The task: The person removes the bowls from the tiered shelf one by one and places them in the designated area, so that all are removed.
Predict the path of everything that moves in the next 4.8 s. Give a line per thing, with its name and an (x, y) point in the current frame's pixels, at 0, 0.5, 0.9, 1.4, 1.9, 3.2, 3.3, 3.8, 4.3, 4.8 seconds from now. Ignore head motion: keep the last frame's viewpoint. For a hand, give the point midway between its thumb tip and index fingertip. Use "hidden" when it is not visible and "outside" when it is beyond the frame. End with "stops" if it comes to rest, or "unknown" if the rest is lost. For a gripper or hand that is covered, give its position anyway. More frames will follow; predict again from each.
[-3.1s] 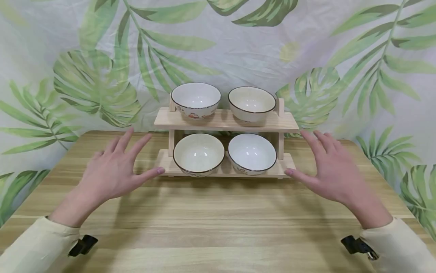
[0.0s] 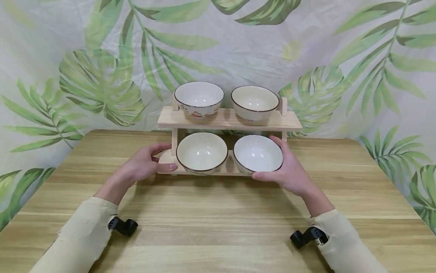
white bowl with brown rim: (258, 155) (260, 160) (256, 170) (245, 190) (230, 199) (208, 205) (207, 206) (204, 205) stops
right hand: (254, 153) (255, 158) (253, 167) (241, 185) (227, 193) (207, 200) (206, 202) (203, 202) (204, 197) (218, 178)

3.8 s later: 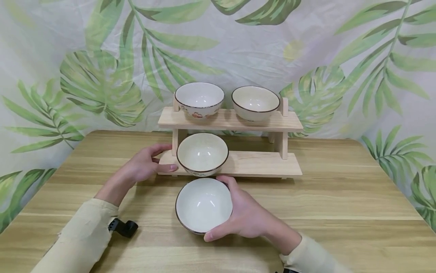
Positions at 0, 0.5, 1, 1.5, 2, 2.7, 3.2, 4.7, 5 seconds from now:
cream bowl with brown rim: (202, 155) (202, 155) (202, 155) (202, 155) (202, 155) (203, 154) (202, 154) (210, 157) (215, 156)
right hand: (203, 203) (204, 198) (219, 179) (222, 165) (216, 158) (203, 152) (200, 152) (207, 154) (212, 154)

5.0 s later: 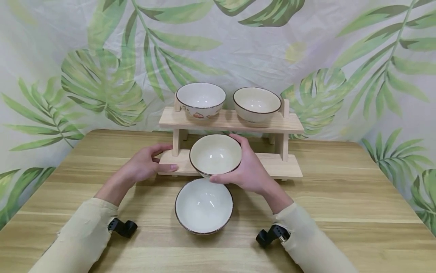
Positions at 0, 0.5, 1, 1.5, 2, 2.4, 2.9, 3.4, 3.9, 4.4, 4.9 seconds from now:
cream bowl with brown rim: (215, 157) (225, 158) (236, 165) (250, 173) (260, 188) (262, 198) (262, 202) stops
right hand: (213, 154) (222, 155) (233, 163) (246, 171) (256, 185) (259, 194) (259, 198) (259, 201) (257, 201) (255, 201) (260, 190)

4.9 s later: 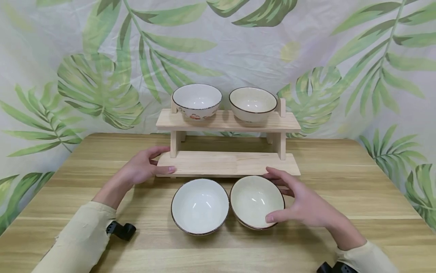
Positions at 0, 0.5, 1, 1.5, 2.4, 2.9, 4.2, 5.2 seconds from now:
cream bowl with brown rim: (253, 105) (253, 105) (253, 105) (253, 105) (253, 104) (253, 104) (261, 112) (280, 124)
right hand: (257, 190) (263, 165) (268, 127) (259, 107) (249, 102) (249, 102) (256, 109) (274, 121)

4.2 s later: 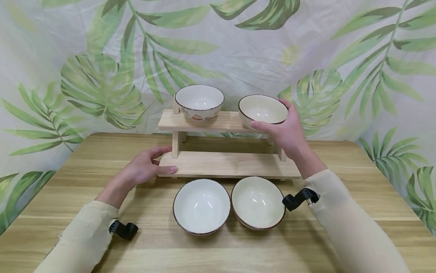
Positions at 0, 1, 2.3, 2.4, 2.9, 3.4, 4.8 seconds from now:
cream bowl with brown rim: (263, 114) (281, 126) (303, 168) (304, 171) (311, 184) (311, 193) (311, 202)
right hand: (257, 111) (276, 123) (297, 166) (298, 169) (306, 181) (307, 189) (308, 202)

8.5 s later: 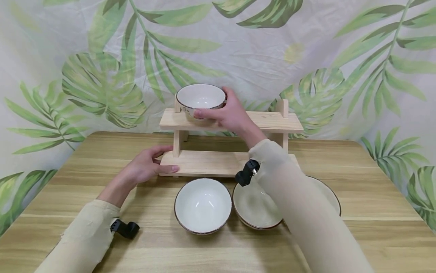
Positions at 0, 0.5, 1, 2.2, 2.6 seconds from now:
white bowl with red pattern: (201, 102) (201, 101) (200, 101) (206, 104) (212, 107)
right hand: (198, 100) (199, 99) (199, 99) (203, 101) (209, 104)

